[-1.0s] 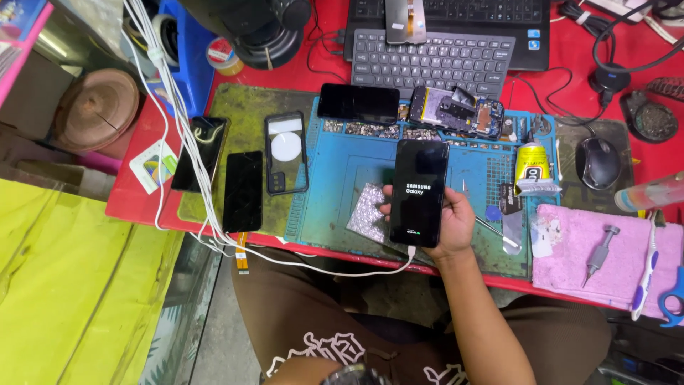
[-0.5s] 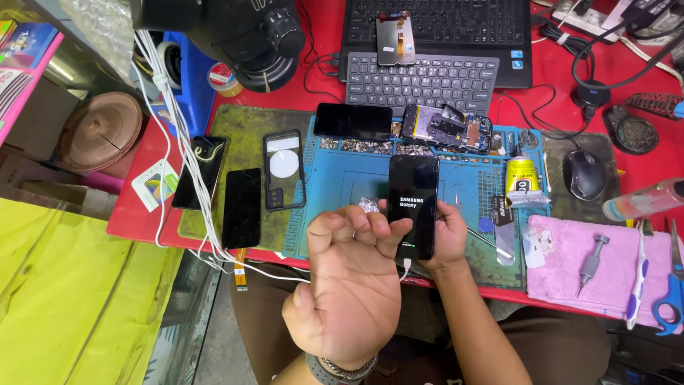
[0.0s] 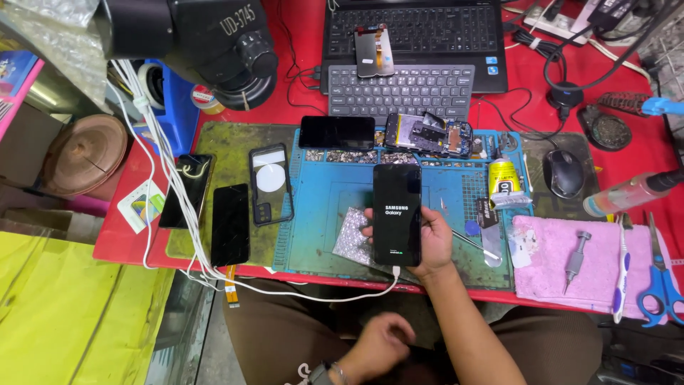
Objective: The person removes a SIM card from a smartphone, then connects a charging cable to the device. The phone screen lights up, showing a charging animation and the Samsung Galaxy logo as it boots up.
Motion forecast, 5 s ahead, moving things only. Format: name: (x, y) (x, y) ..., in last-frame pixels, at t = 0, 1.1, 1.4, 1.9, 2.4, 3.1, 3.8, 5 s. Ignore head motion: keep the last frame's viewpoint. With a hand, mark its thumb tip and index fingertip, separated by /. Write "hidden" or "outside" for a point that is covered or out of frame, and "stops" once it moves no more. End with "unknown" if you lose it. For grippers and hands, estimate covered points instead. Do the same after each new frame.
left hand: (403, 346)/(410, 336) outside/(338, 369) (286, 376)/(332, 352) (306, 383)/(331, 368) (304, 380)/(333, 367) (309, 382)/(329, 368) (306, 382)/(330, 369) outside/(332, 368)

